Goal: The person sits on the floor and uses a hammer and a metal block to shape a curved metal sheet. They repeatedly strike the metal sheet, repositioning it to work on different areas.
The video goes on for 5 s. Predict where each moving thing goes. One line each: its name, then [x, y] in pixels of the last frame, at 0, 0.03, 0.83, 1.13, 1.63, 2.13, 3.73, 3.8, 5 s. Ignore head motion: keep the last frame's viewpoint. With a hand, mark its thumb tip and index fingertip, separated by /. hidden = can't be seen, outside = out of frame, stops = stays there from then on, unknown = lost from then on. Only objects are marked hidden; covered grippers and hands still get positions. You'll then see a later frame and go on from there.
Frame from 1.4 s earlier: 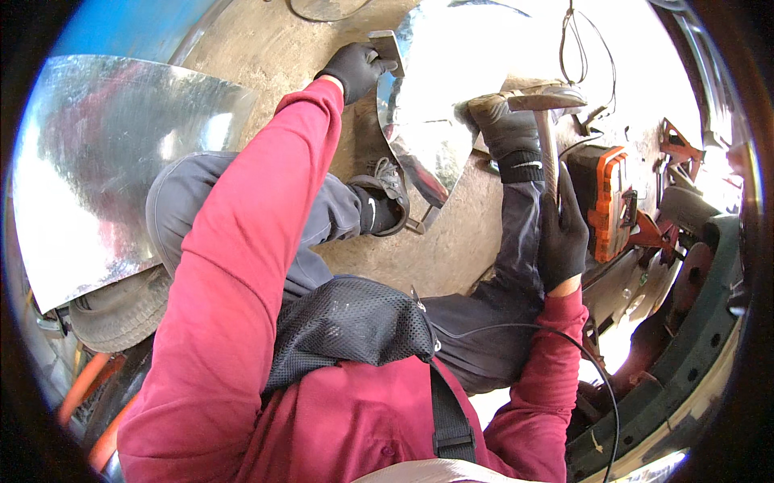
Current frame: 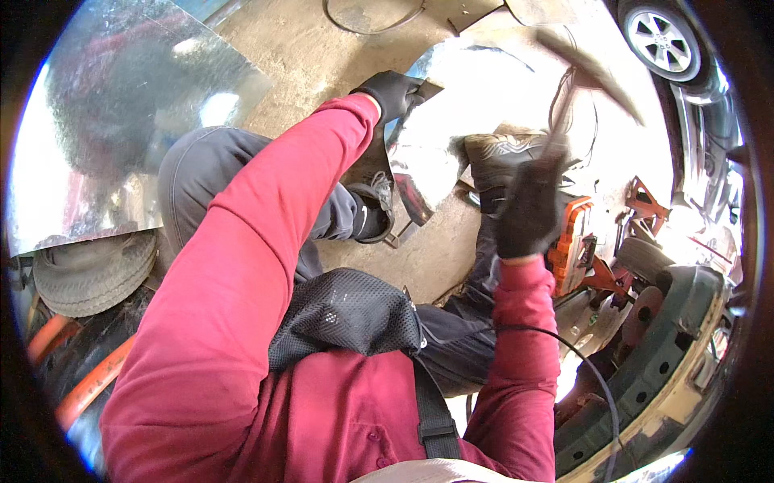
wooden-handled hammer: [568, 103] [521, 98] [467, 161] [457, 169] [480, 164] [519, 151] [508, 112] [512, 105] [484, 139]
rectangular metal block: [426, 91] [428, 91] [389, 87] [393, 85] [406, 50] [413, 77] [421, 94] [418, 91] [427, 89]
left hand: [424, 99]/[418, 90] [424, 100]/[418, 92] [394, 85]/[401, 90] [398, 81]/[409, 86] [417, 67]/[412, 62] [415, 93]/[410, 86] [422, 106]/[415, 101] [419, 103]/[414, 98] [429, 100]/[417, 99]
right hand: [518, 149]/[541, 116] [507, 155]/[525, 122] [465, 206]/[475, 187] [458, 208]/[471, 184] [478, 205]/[488, 188] [511, 202]/[524, 182] [502, 171]/[519, 138] [512, 168]/[529, 136] [484, 193]/[503, 160]

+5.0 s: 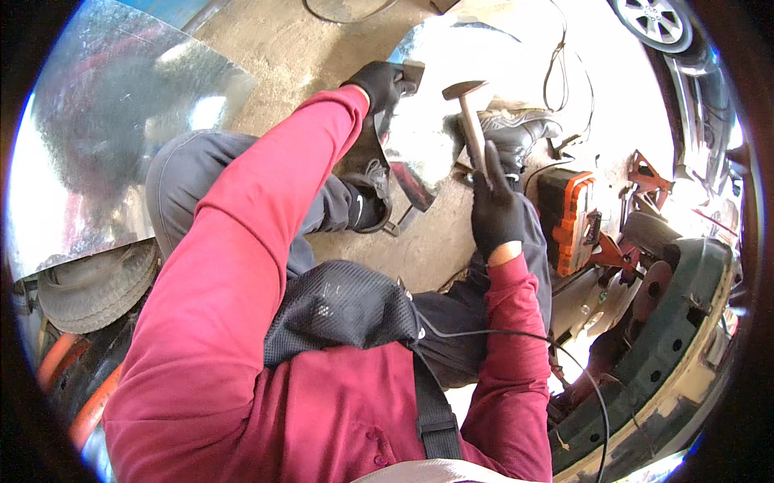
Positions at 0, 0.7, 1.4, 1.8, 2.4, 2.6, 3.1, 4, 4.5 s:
wooden-handled hammer: [472, 121] [482, 101] [502, 100] [633, 117] [511, 114] [538, 100] [481, 117] [560, 95] [512, 105]
rectangular metal block: [411, 76] [419, 74] [422, 79] [435, 84] [417, 77] [430, 79] [431, 83] [435, 78] [427, 77]
left hand: [413, 87]/[402, 88] [418, 89]/[405, 86] [423, 91]/[412, 86] [431, 92]/[428, 86] [421, 91]/[410, 86] [432, 92]/[421, 86] [433, 92]/[427, 91] [436, 92]/[423, 86] [427, 91]/[419, 87]
right hand: [478, 176]/[493, 140] [486, 160]/[500, 128] [501, 160]/[519, 127] [508, 166]/[525, 136] [507, 168]/[520, 148] [529, 167]/[548, 141] [488, 175]/[502, 142] [545, 164]/[569, 137] [507, 162]/[521, 138]

